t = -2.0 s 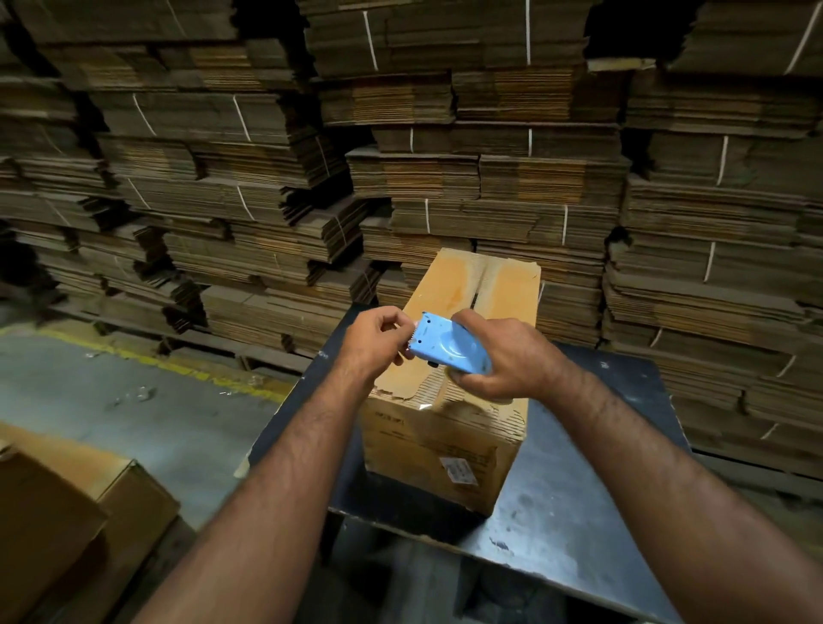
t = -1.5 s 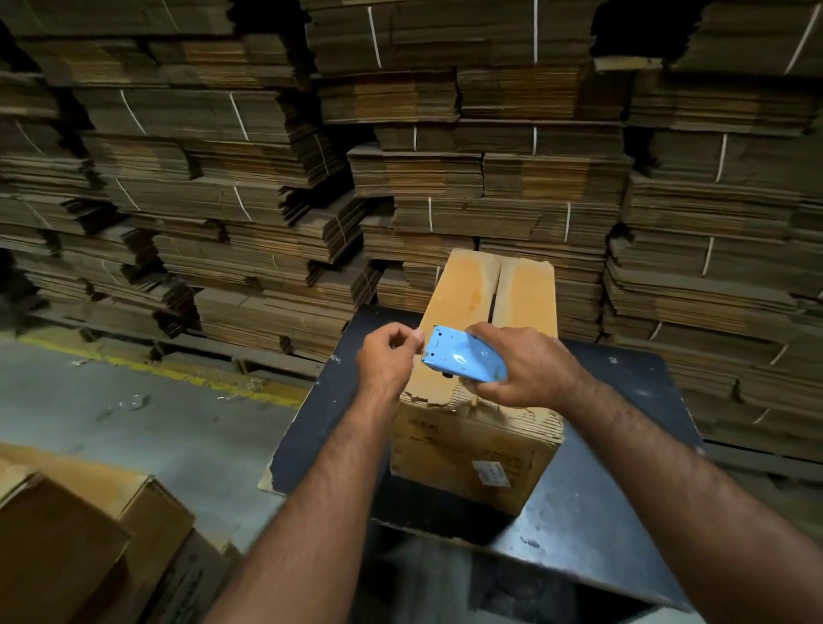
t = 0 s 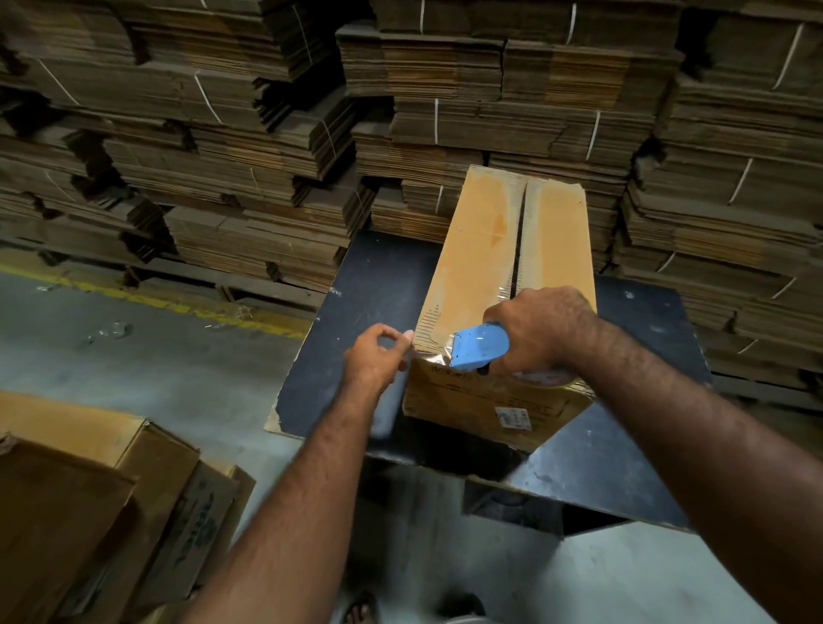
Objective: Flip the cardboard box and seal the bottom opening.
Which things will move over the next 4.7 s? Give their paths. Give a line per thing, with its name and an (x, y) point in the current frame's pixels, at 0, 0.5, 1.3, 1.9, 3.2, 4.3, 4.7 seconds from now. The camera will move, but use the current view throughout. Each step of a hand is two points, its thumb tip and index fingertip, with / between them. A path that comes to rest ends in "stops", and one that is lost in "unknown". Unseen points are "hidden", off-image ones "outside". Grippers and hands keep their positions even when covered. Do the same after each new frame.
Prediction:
blue tape dispenser: (495, 351) (495, 350) (519, 354) (513, 339) (589, 366) (626, 381) (620, 381)
left hand: (410, 336)/(400, 343) (444, 336)/(433, 298) (420, 380)/(448, 320) (438, 379)/(452, 317) (499, 398)/(512, 322) (586, 422)/(577, 351) (571, 426)/(568, 352)
right hand: (481, 367)/(486, 324) (483, 369)/(488, 326) (514, 370)/(513, 330) (510, 355)/(492, 311) (587, 380)/(570, 337) (642, 397)/(624, 349) (639, 396)/(619, 347)

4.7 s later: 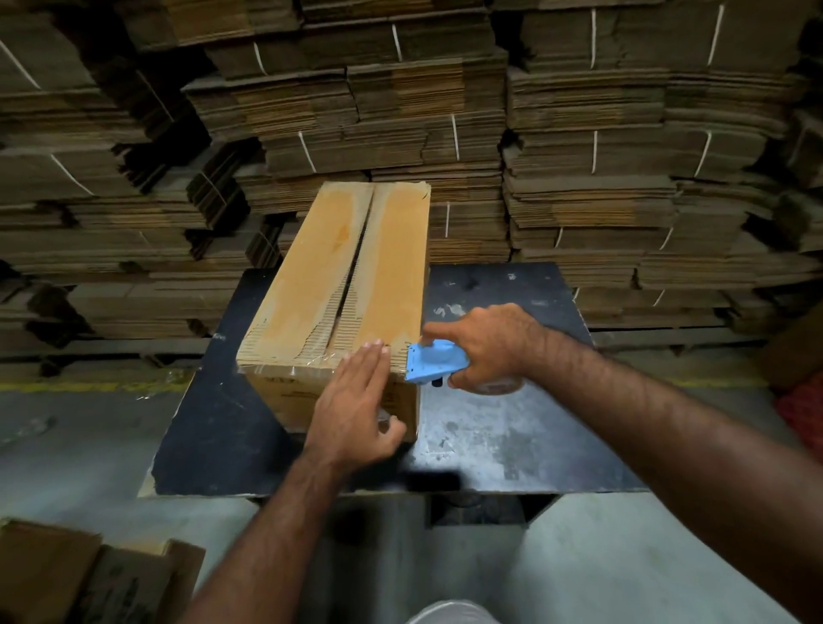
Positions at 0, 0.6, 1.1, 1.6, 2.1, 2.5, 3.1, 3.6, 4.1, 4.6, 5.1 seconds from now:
blue tape dispenser: (449, 364) (459, 372) (475, 387) (470, 410) (514, 409) (520, 415) stops
left hand: (397, 419)/(384, 348) (396, 412)/(391, 342) (405, 414)/(414, 351) (408, 417)/(419, 358) (428, 410)/(434, 346) (292, 366)/(303, 319) (230, 364)/(247, 387) (241, 368)/(244, 377) (229, 352)/(238, 350) (258, 341)/(256, 311) (282, 363)/(293, 332)
right hand: (443, 376)/(421, 333) (454, 388)/(434, 344) (474, 406)/(463, 357) (463, 418)/(462, 384) (500, 437)/(509, 396) (398, 349)/(402, 319) (243, 356)/(254, 355) (246, 357)/(256, 333) (263, 374)/(270, 342) (285, 360)/(298, 330) (287, 358)/(323, 332)

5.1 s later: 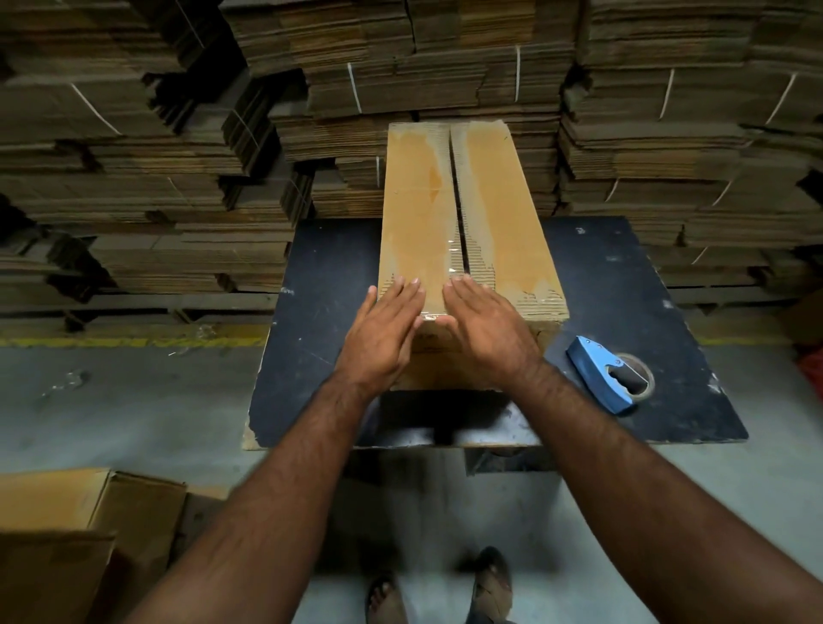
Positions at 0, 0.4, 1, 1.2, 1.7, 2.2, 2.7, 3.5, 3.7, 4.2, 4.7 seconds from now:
left hand: (418, 319)/(420, 286) (427, 324)/(431, 285) (459, 321)/(458, 288) (431, 347)/(460, 291) (462, 342)/(480, 295) (448, 337)/(450, 290) (429, 347)/(418, 283) (493, 332)/(487, 278) (499, 317)/(481, 282) (505, 325)/(502, 277) (507, 344)/(550, 289)
right hand: (436, 313)/(448, 287) (455, 320)/(457, 286) (491, 313)/(489, 279) (496, 327)/(492, 291) (503, 324)/(501, 292) (485, 324)/(489, 293) (451, 324)/(460, 291) (511, 311)/(518, 282) (516, 319)/(521, 286) (538, 323)/(533, 288) (554, 363)/(586, 302)

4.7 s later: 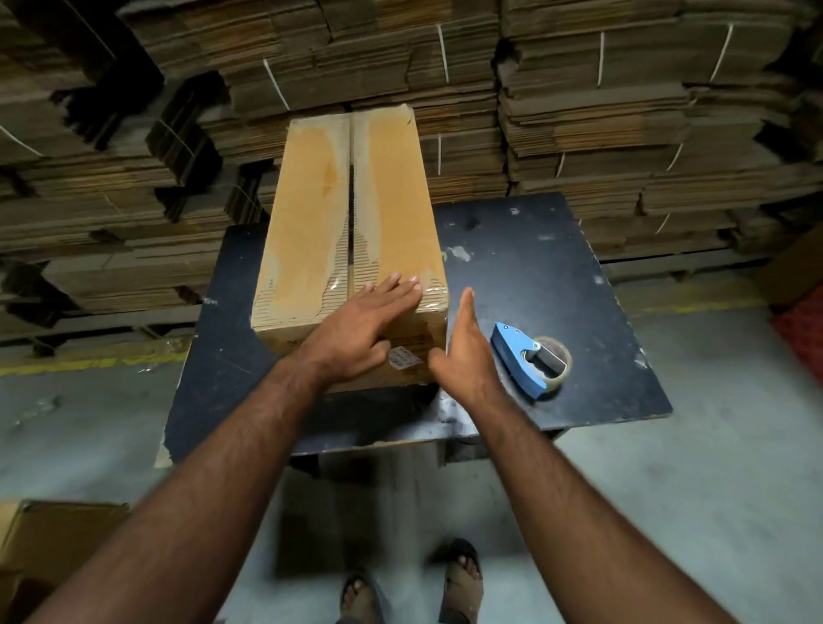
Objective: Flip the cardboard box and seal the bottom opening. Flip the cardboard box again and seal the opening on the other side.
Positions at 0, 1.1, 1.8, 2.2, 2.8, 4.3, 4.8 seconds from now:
brown cardboard box: (351, 248) (351, 248) (351, 248) (351, 248) (352, 249) (337, 238) (309, 260)
left hand: (381, 342)/(420, 281) (382, 336)/(422, 287) (388, 335)/(425, 286) (391, 321)/(394, 269) (290, 290)/(249, 273) (333, 192)/(303, 184) (288, 267)/(258, 291)
right hand: (437, 356)/(469, 289) (418, 329)/(436, 277) (446, 316)/(458, 269) (430, 316)/(466, 275) (410, 279)/(448, 250) (352, 185)/(364, 191) (285, 180)/(312, 157)

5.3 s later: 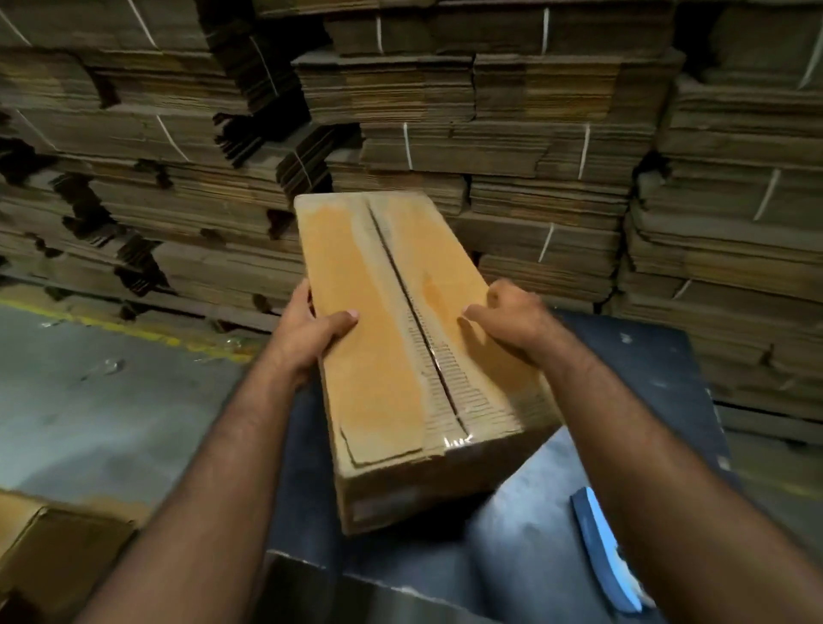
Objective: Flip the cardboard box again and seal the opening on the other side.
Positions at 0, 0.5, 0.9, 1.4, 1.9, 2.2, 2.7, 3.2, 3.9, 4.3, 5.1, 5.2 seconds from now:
brown cardboard box: (418, 354) (432, 375) (442, 401) (463, 388) stops
blue tape dispenser: (612, 553) (612, 553) (612, 553) (612, 553) (614, 544) (663, 537) (520, 564) (354, 532) (415, 503) (529, 460) (506, 477) (498, 487)
left hand: (353, 318)/(333, 290) (333, 429)/(329, 386) (323, 461)/(329, 421) (359, 439)/(362, 415) (352, 481)/(340, 464) (422, 489)/(432, 489) (425, 477)/(457, 539) (278, 498)/(300, 512) (350, 433)/(354, 430) (456, 394)/(456, 404) (332, 422)/(329, 444) (333, 427)/(329, 451)
right hand: (466, 306)/(486, 298) (480, 468)/(505, 421) (499, 512)/(517, 463) (608, 506)/(613, 480) (611, 576)/(625, 539) (688, 599)/(721, 520) outside/(527, 540) outside/(353, 507) (349, 582)/(425, 460) (495, 556)/(537, 400) (502, 537)/(491, 424) (489, 546)/(483, 442)

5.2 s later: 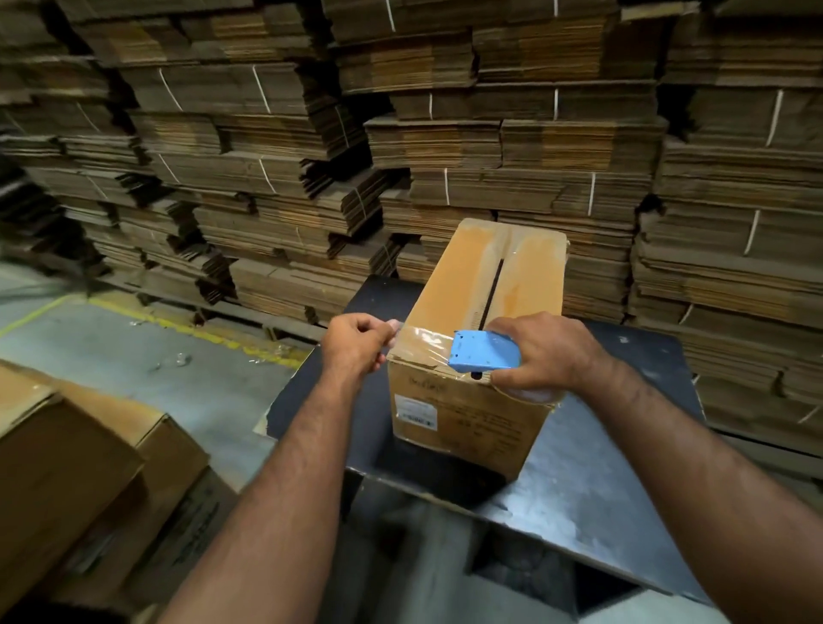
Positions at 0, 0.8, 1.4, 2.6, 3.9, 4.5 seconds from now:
blue tape dispenser: (494, 358) (452, 361) (445, 363) (485, 368) (511, 365) (542, 371)
left hand: (393, 322)/(390, 336) (383, 340)/(376, 353) (382, 352)/(378, 363) (411, 394)/(424, 344) (440, 398)/(445, 339) (450, 408)/(467, 354)
right hand: (484, 372)/(486, 331) (444, 382)/(454, 341) (438, 382)/(452, 346) (479, 387)/(488, 354) (502, 383)/(509, 349) (515, 380)/(504, 335)

